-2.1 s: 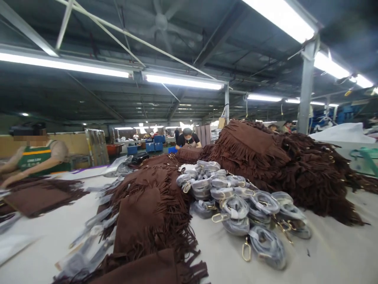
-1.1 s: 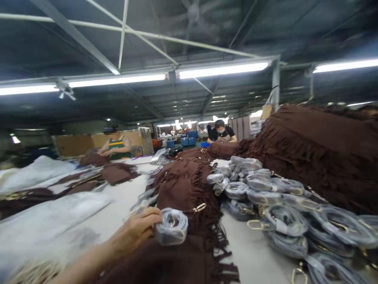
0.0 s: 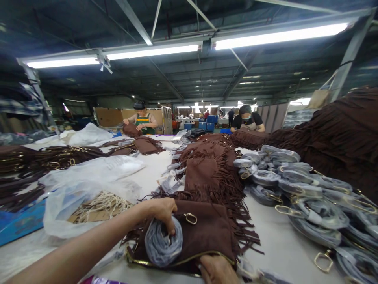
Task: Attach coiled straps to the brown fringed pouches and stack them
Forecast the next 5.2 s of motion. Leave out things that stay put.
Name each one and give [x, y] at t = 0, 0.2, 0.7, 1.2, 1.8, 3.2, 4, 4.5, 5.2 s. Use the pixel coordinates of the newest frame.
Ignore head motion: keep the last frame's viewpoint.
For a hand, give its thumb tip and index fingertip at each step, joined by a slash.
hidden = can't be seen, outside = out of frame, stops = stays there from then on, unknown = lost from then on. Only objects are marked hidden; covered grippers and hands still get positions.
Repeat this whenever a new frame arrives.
brown fringed pouch: [192, 233] [184, 234] [187, 229] [187, 228] [192, 226] [186, 226] [179, 226] [178, 226] [185, 231]
coiled strap in plastic wrap: [164, 241] [165, 204] [156, 238] [140, 255] [148, 251] [157, 257] [157, 257] [156, 258] [161, 252]
left hand: [170, 232]/[170, 220] [164, 210]/[171, 208] [171, 259]/[173, 266] [172, 251]/[175, 256] [180, 248]/[181, 253] [205, 260]/[205, 270] [200, 259]/[203, 270] [200, 261]/[200, 275] [179, 276]/[179, 250]
right hand: [206, 268]/[200, 273] [202, 262]/[199, 274] [197, 254]/[200, 274] [196, 249]/[199, 268] [198, 250]/[201, 265] [210, 268]/[208, 265] [210, 261]/[205, 262] [204, 266]/[199, 275] [210, 277]/[203, 269]

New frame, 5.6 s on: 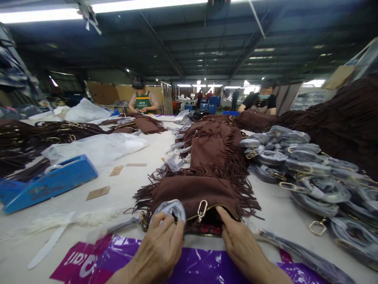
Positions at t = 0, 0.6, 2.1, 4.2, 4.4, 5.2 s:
brown fringed pouch: [195, 201] [185, 199] [187, 206] [201, 169] [223, 162] [281, 143]
coiled strap in plastic wrap: [169, 217] [200, 219] hidden hidden hidden hidden
brown fringed pouch: [208, 154] [208, 154] [208, 154] [208, 154] [208, 154] [209, 168]
left hand: [182, 236]/[189, 227] [207, 236]/[213, 229] [185, 204]/[186, 207] unknown
right hand: [226, 227]/[212, 207] [231, 237]/[213, 210] [211, 217]/[202, 211] [253, 180]/[238, 166] unknown

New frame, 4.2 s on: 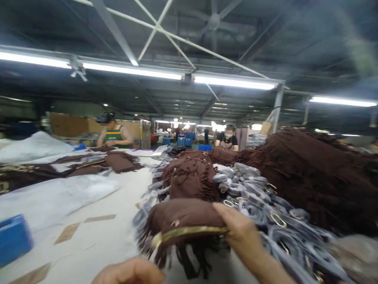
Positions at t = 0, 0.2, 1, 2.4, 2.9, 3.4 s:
brown fringed pouch: [186, 221] [204, 210] [243, 187] [243, 187] hidden hidden
brown fringed pouch: [189, 181] [189, 181] [185, 209] [162, 246] [189, 244] [189, 244]

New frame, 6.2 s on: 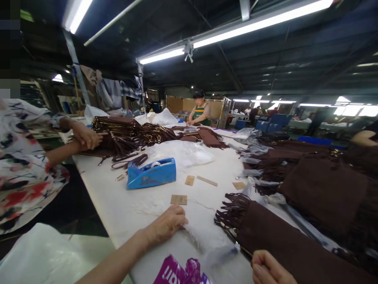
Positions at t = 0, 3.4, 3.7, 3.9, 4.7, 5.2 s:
brown fringed pouch: [286, 241] [286, 241] [286, 241] [286, 241] [292, 256] [301, 264]
left hand: [186, 224]/[187, 229] outside outside outside outside outside

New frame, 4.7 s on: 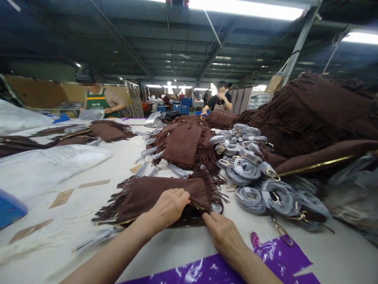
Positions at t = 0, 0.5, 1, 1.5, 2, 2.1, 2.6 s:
left hand: [189, 200]/[186, 202] [176, 202]/[180, 201] [163, 204]/[168, 204] [186, 214]/[185, 210] [187, 213]/[191, 202] [190, 209]/[192, 199] [189, 210]/[188, 200]

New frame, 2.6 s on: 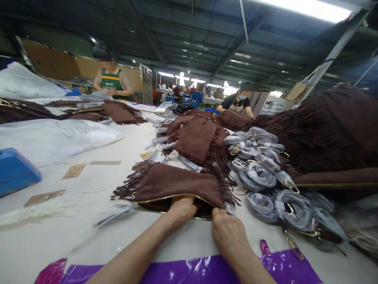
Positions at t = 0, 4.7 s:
brown fringed pouch: [179, 188] [197, 187]

